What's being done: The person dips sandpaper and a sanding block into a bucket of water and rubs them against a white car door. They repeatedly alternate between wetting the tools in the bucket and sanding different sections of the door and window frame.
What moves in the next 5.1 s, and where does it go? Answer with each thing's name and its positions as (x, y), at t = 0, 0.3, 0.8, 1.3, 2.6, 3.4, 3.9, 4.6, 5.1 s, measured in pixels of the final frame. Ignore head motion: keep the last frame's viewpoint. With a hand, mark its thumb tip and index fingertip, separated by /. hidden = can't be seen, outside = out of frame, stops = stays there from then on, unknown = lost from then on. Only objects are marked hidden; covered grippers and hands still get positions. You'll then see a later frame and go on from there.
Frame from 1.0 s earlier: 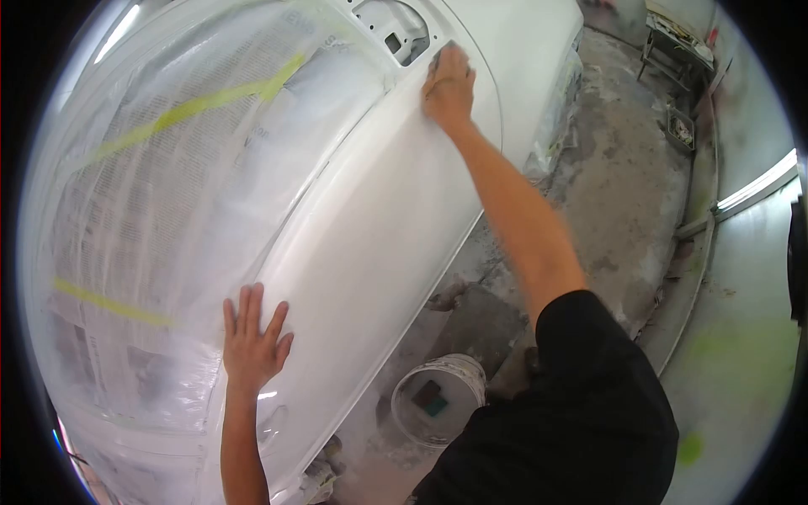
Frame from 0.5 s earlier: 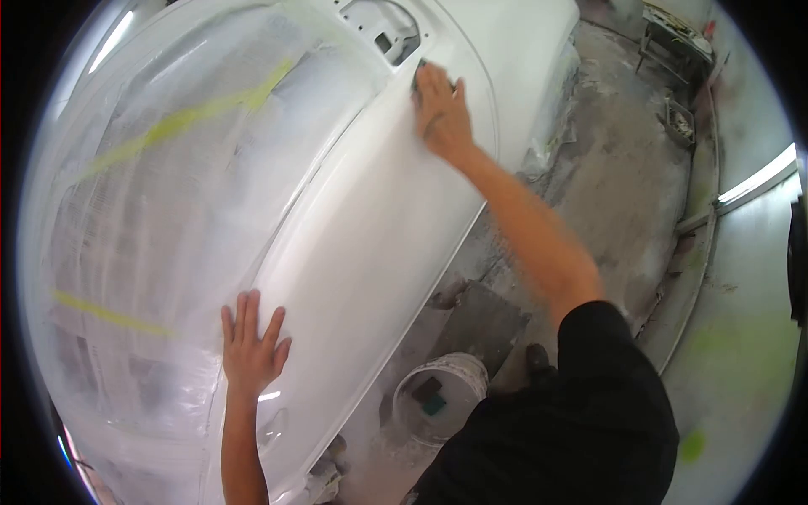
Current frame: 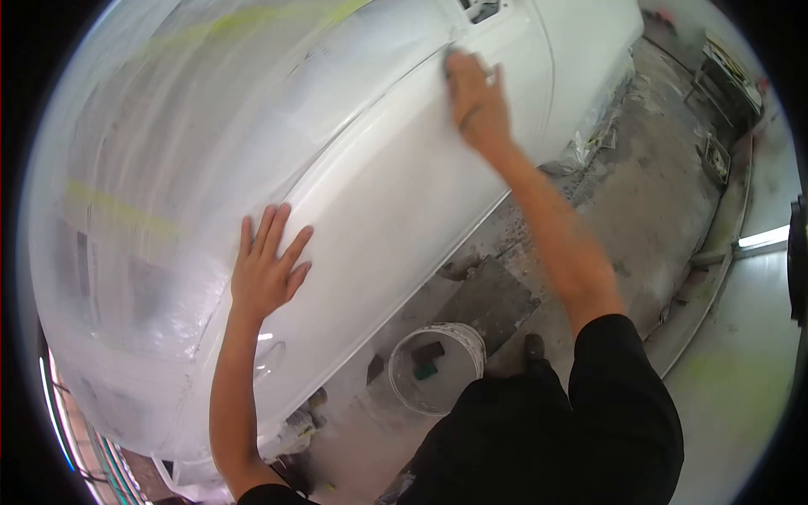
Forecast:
yellow-backed sandpaper sheet: (452, 62) (355, 155) (365, 301) hidden (444, 368) (401, 395) (371, 415) (382, 416) (391, 417)
dark sanding block: hidden (367, 161) hidden hidden hidden (425, 384) (368, 411) (382, 412) (452, 348)
left hand: (302, 265)/(309, 228) (303, 264)/(302, 222) (309, 265)/(295, 226) (461, 391)/(459, 362) (439, 375)/(437, 368) (390, 397)/(401, 390) (367, 412)/(375, 397) (372, 415)/(379, 401) (380, 422)/(386, 411)
right hand: (455, 91)/(454, 57) (372, 201)/(350, 167) (386, 315)/(381, 295) (451, 400)/(450, 390) (444, 368)/(448, 367) (417, 382)/(417, 375) (382, 417)/(362, 404) (395, 421)/(380, 404) (452, 359)/(440, 352)

